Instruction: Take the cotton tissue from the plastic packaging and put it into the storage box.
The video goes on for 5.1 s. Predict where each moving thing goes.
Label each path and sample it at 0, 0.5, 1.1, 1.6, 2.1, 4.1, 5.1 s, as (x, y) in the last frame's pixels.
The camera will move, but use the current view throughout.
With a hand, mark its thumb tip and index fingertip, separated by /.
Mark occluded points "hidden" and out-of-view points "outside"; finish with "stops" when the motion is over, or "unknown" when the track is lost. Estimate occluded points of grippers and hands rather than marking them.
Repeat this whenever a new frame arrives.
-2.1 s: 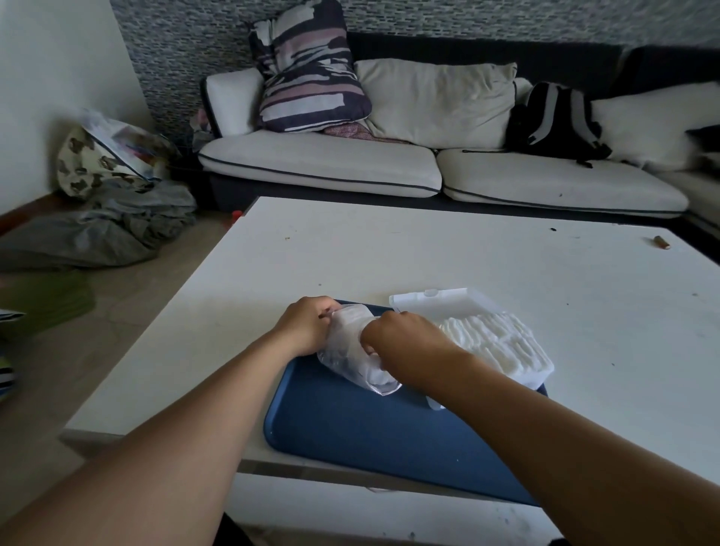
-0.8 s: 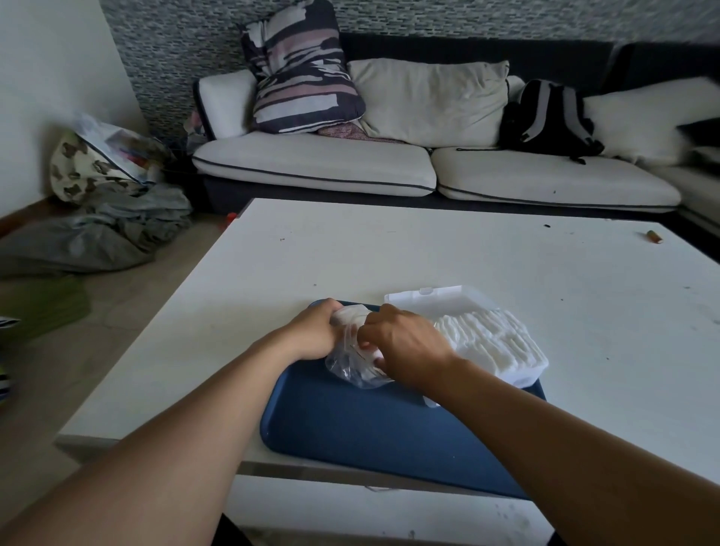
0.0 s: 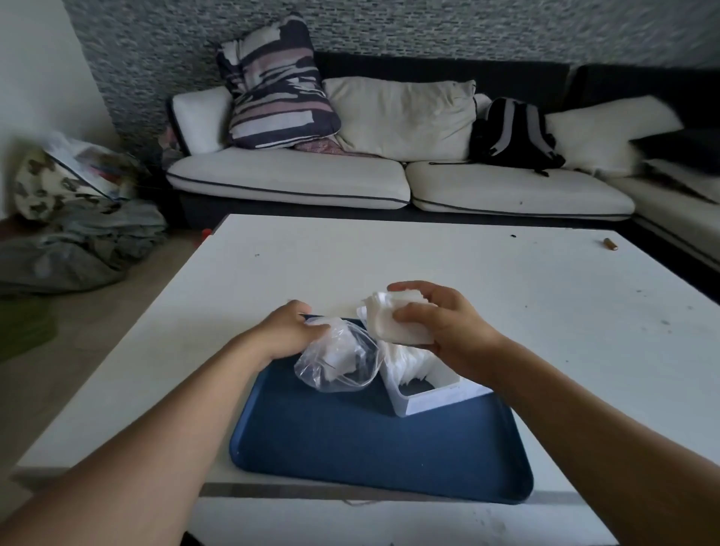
clear plastic bag: (335, 357) (333, 344) (333, 344) (333, 344) (333, 344) (334, 345) (321, 362)
stack of white cotton tissues: (397, 316) (419, 311) (427, 313) (414, 302) (424, 361) hidden hidden
stack of white cotton tissues: hidden hidden hidden hidden hidden (342, 351) (326, 361)
left hand: (335, 326)/(320, 326) (396, 257)/(410, 273) (425, 267)/(437, 286) (393, 294)/(399, 291) (419, 384)/(411, 384) (324, 327)/(324, 339) (319, 330)/(324, 338)
right hand: (393, 316)/(388, 296) (409, 255)/(385, 289) (455, 243)/(405, 285) (412, 304)/(404, 316) (436, 371)/(452, 367) (360, 347)/(349, 342) (346, 378)/(339, 365)

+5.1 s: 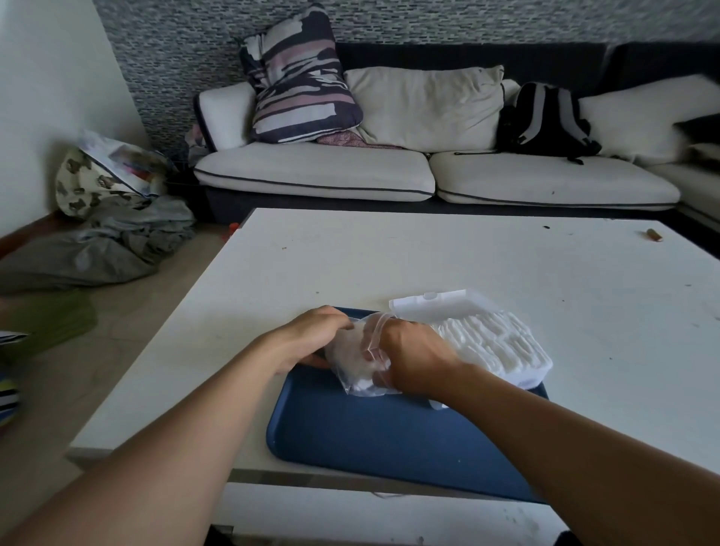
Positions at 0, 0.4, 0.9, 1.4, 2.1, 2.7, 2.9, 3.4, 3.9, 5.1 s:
clear plastic bag: (359, 355) (362, 360) (378, 333) (377, 333) (377, 333) (377, 333) (377, 333) (377, 333) (377, 333) (371, 331)
stack of white cotton tissues: (359, 353) (364, 351) (393, 323) (433, 304) (447, 309) (465, 329) (460, 362) (447, 366) (437, 370) hidden
stack of white cotton tissues: hidden hidden hidden hidden (356, 327) (356, 327) (356, 327) (356, 327) (356, 327) (377, 342)
left hand: (351, 323)/(355, 331) (352, 328)/(357, 322) (347, 311)/(353, 310) (393, 258)/(371, 252) (444, 266)/(424, 290) (453, 303)/(421, 331) (451, 355)/(442, 358) (451, 394)/(447, 390) (440, 390)/(435, 372) (336, 314)/(351, 316)
right hand: (378, 371)/(372, 359) (380, 366)/(365, 337) (400, 324)/(400, 313) (442, 300)/(427, 301) (457, 266)/(440, 289) (453, 317)/(467, 337) (443, 350)/(483, 360) (447, 377)/(464, 352) (449, 384)/(464, 399) (395, 326)/(368, 314)

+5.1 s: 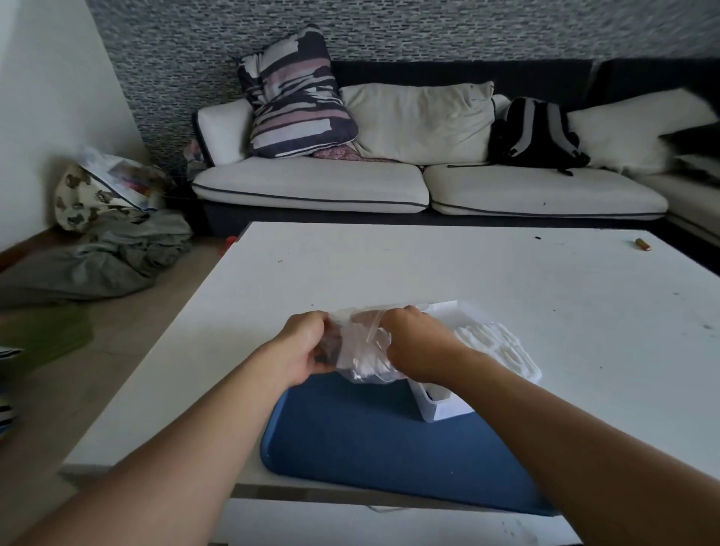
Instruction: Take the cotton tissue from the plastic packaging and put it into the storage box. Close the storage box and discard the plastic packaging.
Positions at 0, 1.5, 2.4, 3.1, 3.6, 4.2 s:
white plastic storage box with hinged lid: (474, 366) (474, 366) (472, 372) (470, 378) (454, 375) (442, 373)
stack of white cotton tissues: (369, 355) (448, 376) (423, 370) hidden hidden hidden
left hand: (330, 326)/(345, 329) (426, 364)/(425, 360) (430, 396)/(416, 357) (428, 364)/(419, 332) (423, 367)/(426, 326) (359, 293)/(396, 308)
right hand: (387, 338)/(361, 327) (428, 355)/(447, 373) (429, 382)/(434, 383) (467, 316)/(481, 332) (431, 352)/(466, 328) (519, 322)/(490, 331)

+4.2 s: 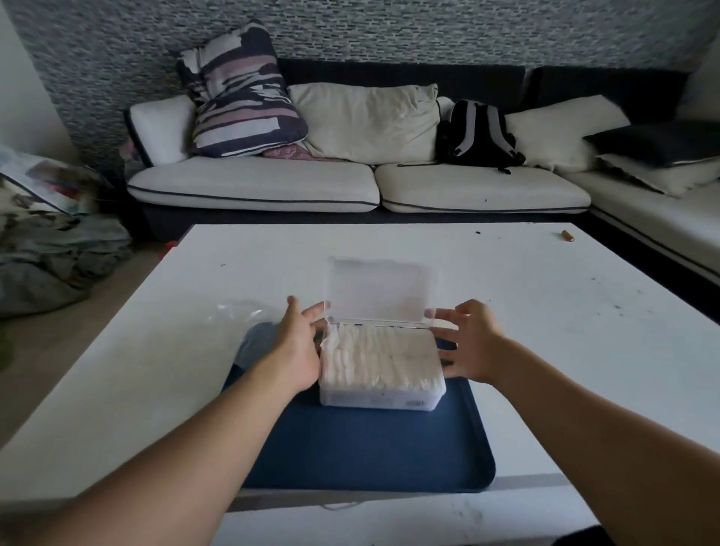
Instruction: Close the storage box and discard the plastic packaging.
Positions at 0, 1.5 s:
clear plastic bag: (252, 332) (354, 262)
white plastic storage box with hinged lid: (381, 367) (370, 358)
left hand: (297, 294)/(337, 307) (365, 291)/(370, 279)
right hand: (451, 313)/(426, 323) (344, 293)/(351, 270)

